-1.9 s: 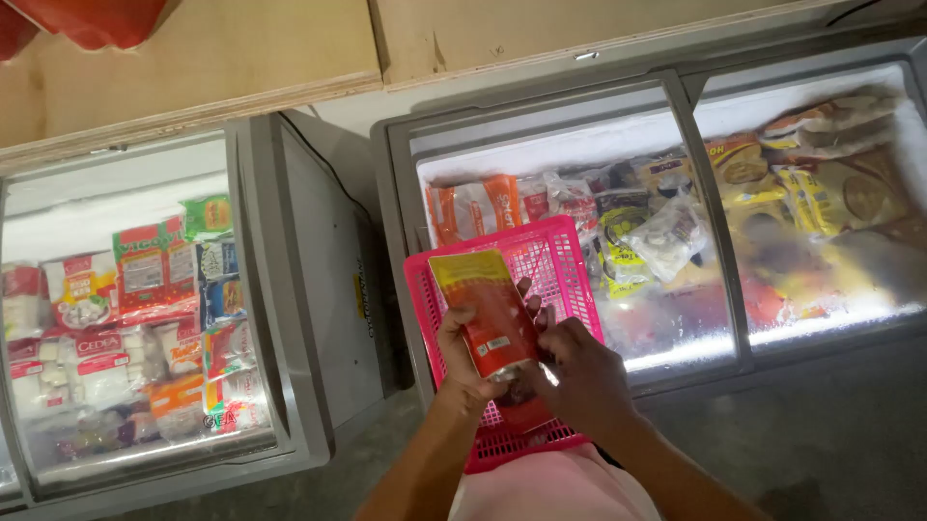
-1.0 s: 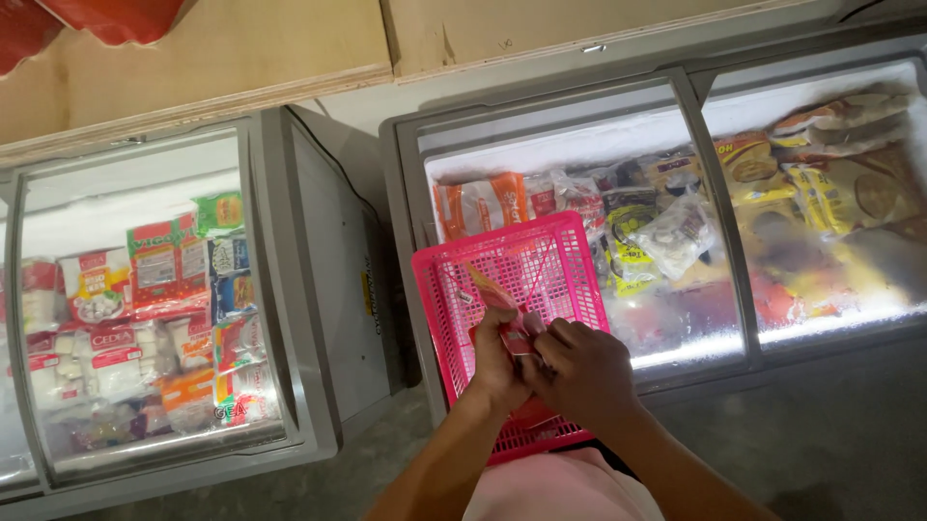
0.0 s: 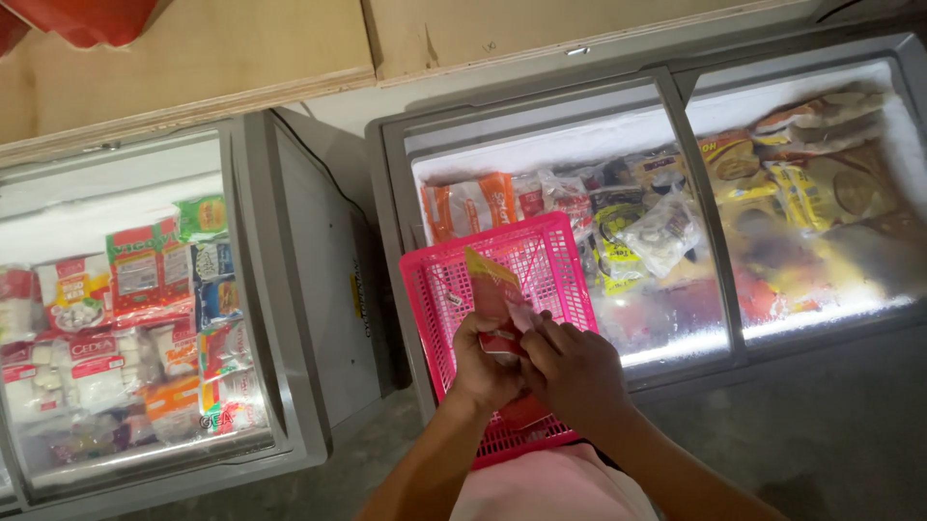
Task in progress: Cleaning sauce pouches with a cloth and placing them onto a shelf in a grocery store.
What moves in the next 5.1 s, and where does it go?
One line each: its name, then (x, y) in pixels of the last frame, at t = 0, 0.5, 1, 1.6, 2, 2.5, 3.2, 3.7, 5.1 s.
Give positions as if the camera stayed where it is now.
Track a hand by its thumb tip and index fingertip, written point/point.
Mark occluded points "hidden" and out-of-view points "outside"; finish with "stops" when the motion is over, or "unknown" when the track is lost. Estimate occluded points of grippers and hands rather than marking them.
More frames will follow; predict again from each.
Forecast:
orange barbeque sauce pouch: (497, 301) (515, 294) (504, 342) (515, 325) (512, 343) (500, 336) (505, 330) stops
pink cloth: (523, 317) (525, 323) (512, 320) (485, 361) (514, 299) (582, 305) (558, 395) (585, 342) (557, 281)
left hand: (491, 318)/(526, 307) (479, 309)/(521, 302) (467, 327)/(518, 304) (466, 317)/(518, 322) (472, 305)/(517, 299) (454, 329)/(502, 299) (455, 323)/(499, 295) (455, 313)/(483, 298) (460, 304)/(504, 296)
right hand: (523, 360)/(529, 344) (517, 367)/(526, 352) (534, 336)/(517, 322) (504, 396)/(483, 387) (514, 330)/(490, 317) (590, 286)/(588, 295) (556, 342)/(537, 342) (606, 312)/(587, 313) (544, 329)/(538, 290)

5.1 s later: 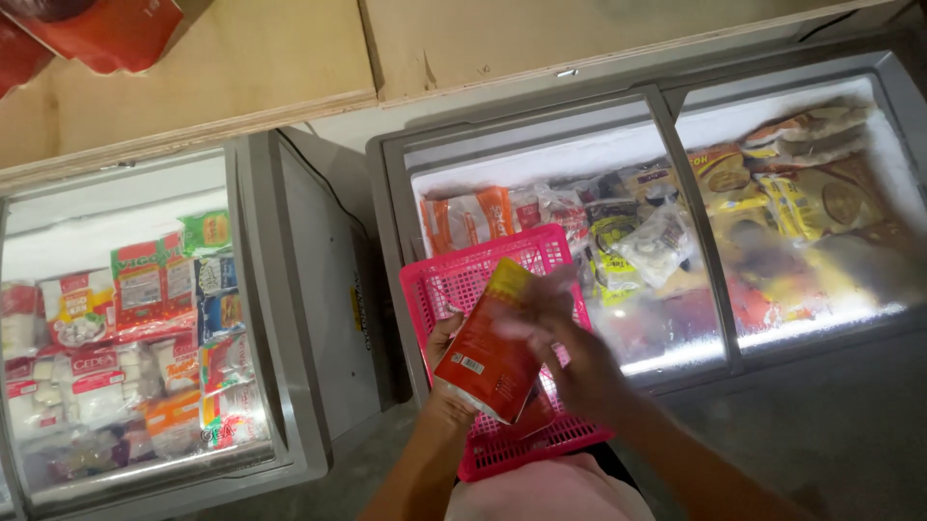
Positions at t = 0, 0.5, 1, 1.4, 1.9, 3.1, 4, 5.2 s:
orange barbeque sauce pouch: (497, 342) (509, 362) (512, 359) (493, 329) (486, 327) (519, 284) (551, 17) outside
pink cloth: (547, 294) (555, 283) (527, 305) (568, 351) hidden (587, 358) (720, 93) (729, 140)
left hand: (454, 318)/(497, 310) (475, 330)/(505, 316) (452, 309)/(516, 299) (459, 317)/(504, 298) (462, 322)/(509, 300) (486, 277)/(489, 267) outside outside
right hand: (536, 341)/(529, 303) (521, 326)/(514, 305) (513, 361)/(493, 343) (537, 344)/(545, 336) (523, 383)/(511, 353) (571, 297)/(547, 308) outside (666, 35)/(652, 37)

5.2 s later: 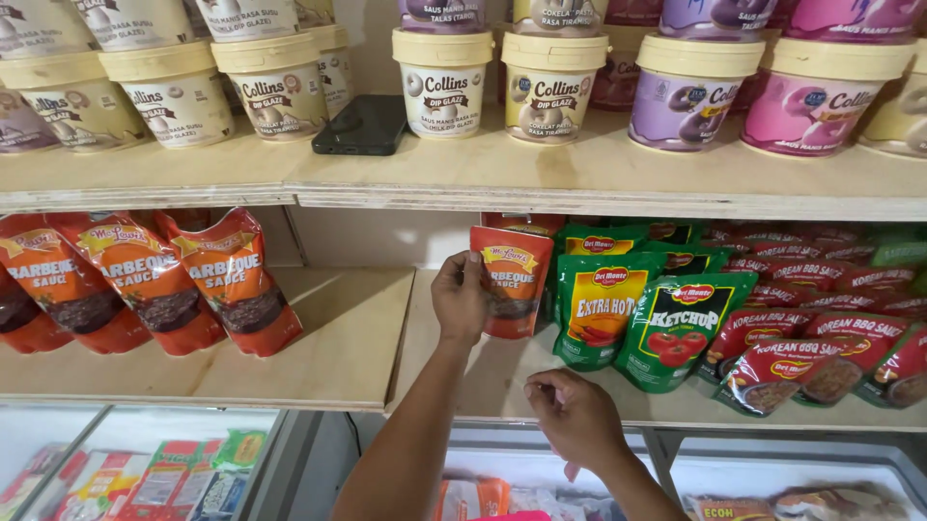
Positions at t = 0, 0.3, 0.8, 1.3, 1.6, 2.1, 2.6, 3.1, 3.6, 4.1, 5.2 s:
orange barbeque sauce pouch: (508, 281) (528, 281) (526, 279) (529, 276) (530, 273) (531, 268) (531, 268) (531, 268) hidden hidden hidden
pink cloth: (571, 466) (569, 464) (564, 465) (564, 462) (566, 463) (553, 476) outside outside outside outside outside
left hand: (473, 253)/(481, 256) (494, 256)/(499, 260) (506, 264)/(495, 261) (524, 325)/(503, 300) (518, 322)/(499, 297) (512, 383)/(510, 379) outside outside outside outside outside
right hand: (530, 392)/(529, 388) (529, 391)/(530, 390) (526, 393)/(529, 387) (530, 392)/(528, 390) (530, 392)/(533, 386) (553, 440)/(548, 430) outside outside outside outside outside

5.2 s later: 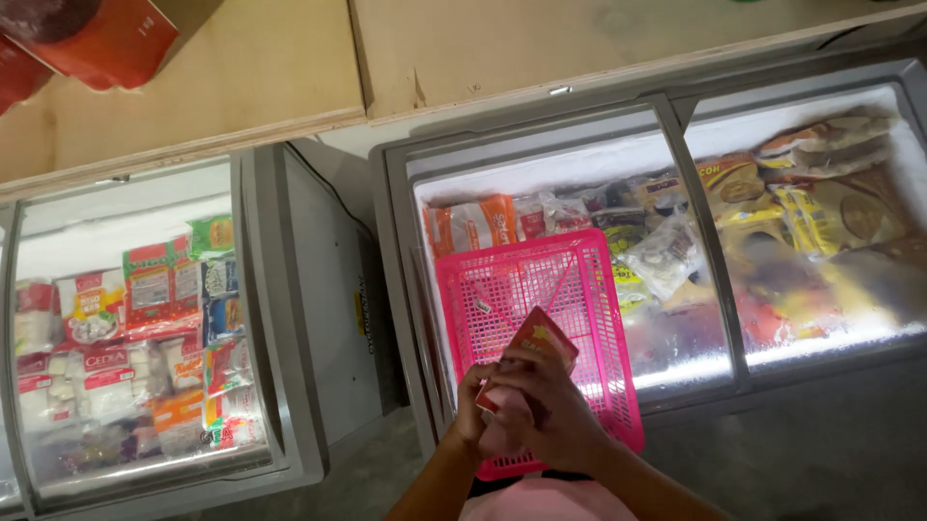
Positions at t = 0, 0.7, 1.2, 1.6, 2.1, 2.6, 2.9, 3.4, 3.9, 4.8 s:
pink cloth: (505, 420) (522, 405) (566, 332) (512, 413) (515, 361) (568, 307) (508, 391) (521, 365) (568, 331) (558, 346)
left hand: (485, 367)/(533, 367) (491, 357)/(541, 357) (499, 382)/(548, 363) (476, 342)/(525, 342) (477, 333)/(539, 342) (506, 365)/(556, 366) (495, 343)/(540, 350) (499, 342)/(540, 351) (521, 367)/(546, 347) (523, 363)/(552, 370)
right hand: (510, 412)/(498, 380) (523, 397)/(523, 393) (573, 327)/(568, 321) (562, 370)/(561, 365) (528, 392)/(517, 378) (568, 318)/(571, 305) (521, 396)/(522, 387) (541, 387)/(537, 372) (560, 330)/(563, 316) (553, 342)/(546, 338)

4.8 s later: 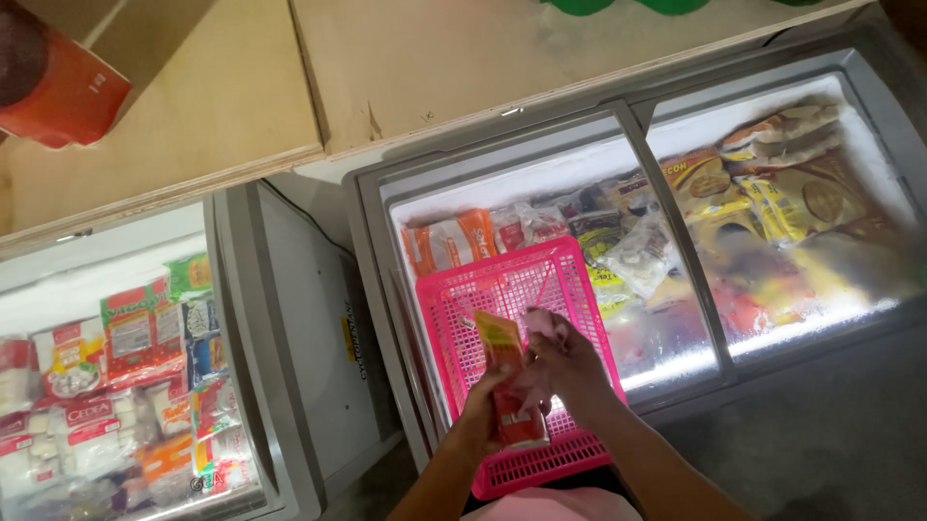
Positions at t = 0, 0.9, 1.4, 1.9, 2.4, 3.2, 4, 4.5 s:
orange barbeque sauce pouch: (510, 379) (482, 353) (490, 348) (482, 331) (511, 341) (511, 351) (515, 351) (494, 350)
pink cloth: (539, 344) (510, 398) (511, 410) (511, 423) (492, 387) (554, 305) (497, 413) (582, 353)
left hand: (506, 364)/(537, 368) (457, 332)/(510, 329) (472, 334)/(521, 334) (470, 337)/(514, 317) (482, 341)/(536, 341) (478, 338)/(522, 326) (480, 334)/(544, 333) (482, 350)/(511, 331)
right hand: (533, 341)/(526, 337) (524, 423)/(509, 400) (532, 418)/(520, 370) (525, 427)/(511, 382) (506, 400)/(491, 360) (567, 306)/(566, 273) (517, 442)/(490, 428) (533, 397)/(538, 383)

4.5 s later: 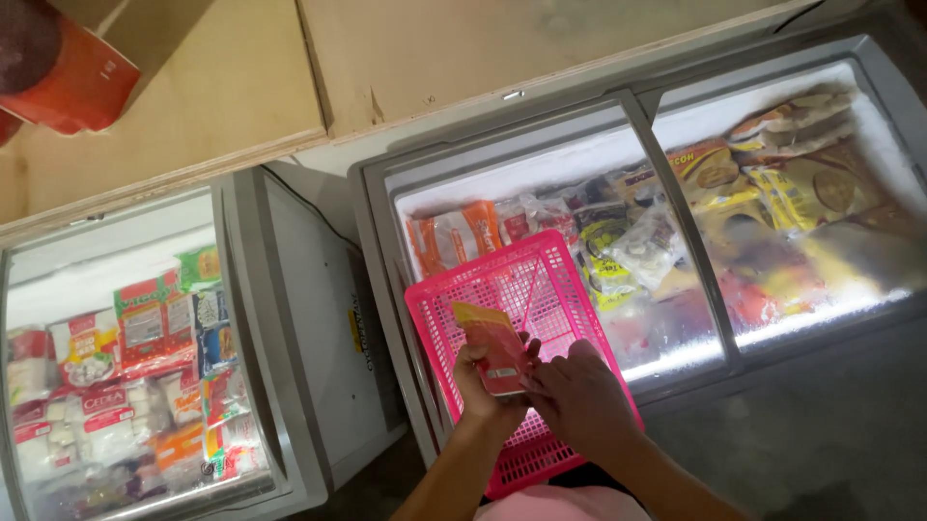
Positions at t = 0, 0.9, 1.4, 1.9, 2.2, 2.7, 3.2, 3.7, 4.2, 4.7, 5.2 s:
orange barbeque sauce pouch: (492, 349) (501, 349) (521, 368) (482, 338) (480, 345) (493, 347) (514, 381) (492, 349) (524, 373) (524, 342) (516, 249)
pink cloth: (581, 352) (594, 361) (499, 344) (496, 389) (553, 396) (560, 366) (537, 301) (541, 337) (554, 339) (569, 340) (584, 342)
left hand: (481, 349)/(509, 329) (488, 346)/(520, 339) (484, 359)/(523, 349) (454, 339)/(495, 321) (441, 354)/(486, 323) (458, 357)/(504, 324) (483, 386)/(539, 362) (450, 325)/(506, 323) (497, 340)/(514, 337) (498, 322)/(516, 316) (510, 244)/(513, 230)
right hand: (531, 396)/(536, 382) (516, 399)/(532, 392) (518, 374)/(506, 358) (516, 410)/(499, 395) (535, 340)/(529, 356) (567, 318)/(557, 320) (542, 310)/(534, 288) (534, 337)/(527, 344) (544, 312)/(513, 332) (552, 292)/(537, 301) (554, 320)/(539, 313)

